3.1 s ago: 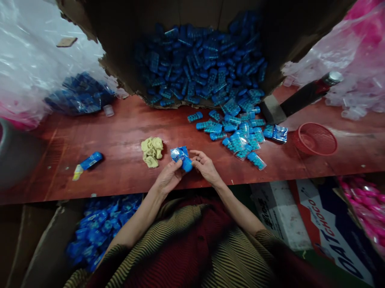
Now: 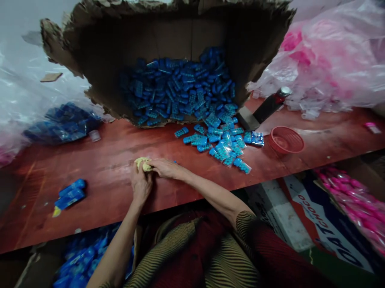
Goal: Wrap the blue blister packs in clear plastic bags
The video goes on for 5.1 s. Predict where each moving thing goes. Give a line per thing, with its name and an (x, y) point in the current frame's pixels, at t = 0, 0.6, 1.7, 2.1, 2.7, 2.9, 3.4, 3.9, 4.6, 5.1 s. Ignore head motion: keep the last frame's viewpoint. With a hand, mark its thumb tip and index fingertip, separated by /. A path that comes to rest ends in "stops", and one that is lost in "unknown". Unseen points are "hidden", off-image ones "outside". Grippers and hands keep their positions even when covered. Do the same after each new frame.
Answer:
yellow cloth: (144, 164) (147, 162) (140, 172) stops
blue printed plastic sleeve: (175, 162) (175, 162) (162, 176) (162, 180) (164, 178) (163, 183) (161, 187) (158, 181) (158, 186) (158, 186)
blue blister pack: (181, 132) (176, 150) (180, 151) (180, 151) (180, 151) (180, 151) (179, 150) (176, 176) (176, 182) (172, 185)
left hand: (150, 171)/(145, 160) (148, 171)/(148, 162) (168, 174)/(167, 173) (168, 174)/(168, 175) (169, 175)/(169, 178) (168, 178)/(169, 179) (161, 179)/(163, 185) (157, 179)/(160, 182) (159, 178)/(162, 182) (164, 179)/(164, 181)

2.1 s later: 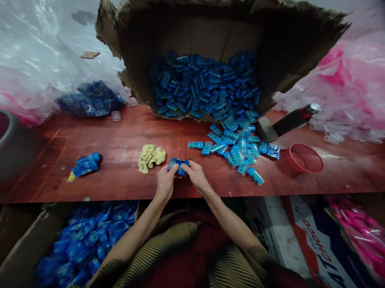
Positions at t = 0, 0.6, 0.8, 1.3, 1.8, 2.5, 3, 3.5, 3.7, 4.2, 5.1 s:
blue printed plastic sleeve: (178, 166) (180, 165) (179, 169) (176, 173) (172, 167) (175, 171) (173, 170) (174, 169) (177, 169) (180, 172) (180, 175)
blue blister pack: (196, 145) (196, 145) (196, 145) (193, 145) (190, 167) (188, 172) (183, 175) (181, 175) (182, 175) (183, 177) (185, 178)
left hand: (180, 164)/(178, 166) (181, 165)/(179, 168) (180, 167)/(180, 170) (171, 168)/(172, 174) (167, 167)/(170, 170) (171, 166)/(172, 171) (173, 169)/(174, 170) (176, 169)/(176, 171) (179, 171)/(179, 172) (181, 173)/(183, 174) (184, 173)/(188, 175)
right hand: (181, 165)/(181, 168) (182, 164)/(183, 169) (183, 165)/(184, 173) (195, 147)/(193, 145) (189, 173)/(186, 162) (185, 179)/(182, 168) (184, 179)/(180, 171) (180, 182)/(182, 168) (180, 185)/(182, 164) (184, 188)/(179, 164) (186, 180)/(183, 164)

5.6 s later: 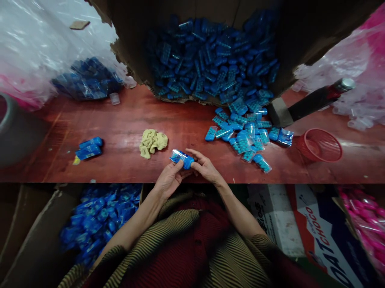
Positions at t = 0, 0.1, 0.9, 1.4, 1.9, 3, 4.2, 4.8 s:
yellow cloth: (153, 142) (153, 142) (153, 142) (153, 142) (153, 142) (164, 138) (138, 141) (138, 141)
blue printed plastic sleeve: (180, 158) (180, 158) (178, 157) (178, 156) (143, 158) (97, 155) stops
blue blister pack: (185, 161) (185, 161) (183, 159) (182, 159) (147, 158) (100, 153) stops
blue blister pack: (211, 134) (211, 134) (211, 134) (211, 134) (211, 134) (191, 139) (198, 145) (214, 142)
left hand: (185, 160)/(188, 160) (185, 160)/(188, 160) (184, 160)/(187, 160) (183, 160)/(188, 161) (144, 155)/(154, 159) (165, 140)/(164, 137) (182, 144)/(174, 131) (219, 143)/(212, 130)
right hand: (189, 164)/(184, 149) (189, 163)/(183, 149) (185, 164)/(184, 150) (183, 166)/(181, 156) (171, 164)/(170, 158) (194, 145)/(186, 143) (240, 149)/(249, 140) (274, 137)/(277, 134)

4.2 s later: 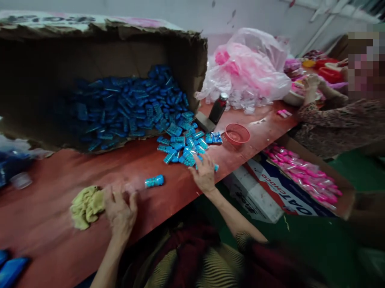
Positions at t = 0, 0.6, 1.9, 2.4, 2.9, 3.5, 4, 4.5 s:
blue blister pack: (154, 182) (167, 171) (164, 173) stops
stack of blue plastic sleeves: (217, 138) (217, 137) hidden (118, 173) (111, 175) (109, 174) (86, 186) (112, 184)
left hand: (135, 192)/(122, 182) (172, 169)/(162, 160) (135, 181)/(124, 173) (100, 192)/(91, 186) (105, 180)/(104, 173) (102, 179)/(106, 179) (79, 190)/(77, 191) (104, 183)/(108, 186)
right hand: (189, 167)/(193, 155) (209, 144)/(211, 140) unknown

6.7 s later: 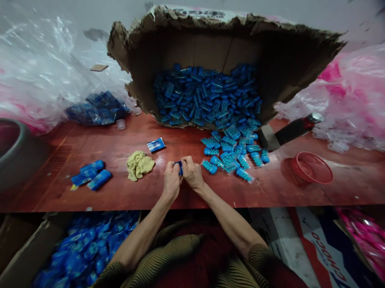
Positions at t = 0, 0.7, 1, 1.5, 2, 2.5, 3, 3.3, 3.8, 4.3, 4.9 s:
yellow cloth: (140, 165) (140, 165) (140, 165) (140, 165) (143, 160) (149, 160) (147, 160) (146, 161) (147, 165) stops
stack of blue plastic sleeves: (179, 167) (181, 163) (179, 158) (179, 156) (179, 155) (179, 155) (178, 161) stops
blue printed plastic sleeve: hidden hidden hidden hidden hidden hidden hidden hidden (172, 170) (179, 173) (182, 174)
left hand: (179, 162)/(178, 166) (180, 159)/(178, 163) (174, 153)/(174, 155) (174, 158)/(174, 153) (145, 161)/(139, 152) (153, 168)/(154, 162) (158, 163)/(156, 158) (157, 162)/(154, 157) (180, 168)/(177, 168) (181, 171)/(179, 173) (186, 169)/(184, 172)
right hand: (180, 162)/(178, 162) (184, 158)/(181, 158) (184, 152)/(182, 153) (179, 154)/(183, 153) (163, 160)/(158, 152) (160, 168)/(155, 165) (183, 169)/(180, 163) (184, 168)/(179, 166) (181, 173)/(182, 163) (186, 170)/(187, 175) (190, 169)/(192, 177)

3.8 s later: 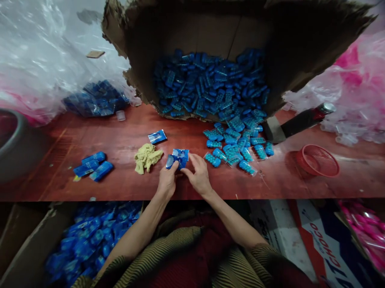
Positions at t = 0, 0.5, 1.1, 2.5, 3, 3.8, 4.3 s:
blue blister pack: (212, 159) (212, 159) (212, 159) (201, 168) (199, 170) stops
blue printed plastic sleeve: (173, 162) (180, 166) stops
left hand: (181, 161)/(179, 161) (183, 163)/(180, 165) (187, 161)/(185, 165) (179, 163)/(181, 167) (179, 163)/(180, 167) (177, 162)/(178, 166) (178, 165)/(178, 169)
right hand: (183, 166)/(183, 156) (187, 163)/(188, 168) (192, 162)/(193, 169) (198, 171)/(196, 163) (198, 175)/(194, 167) stops

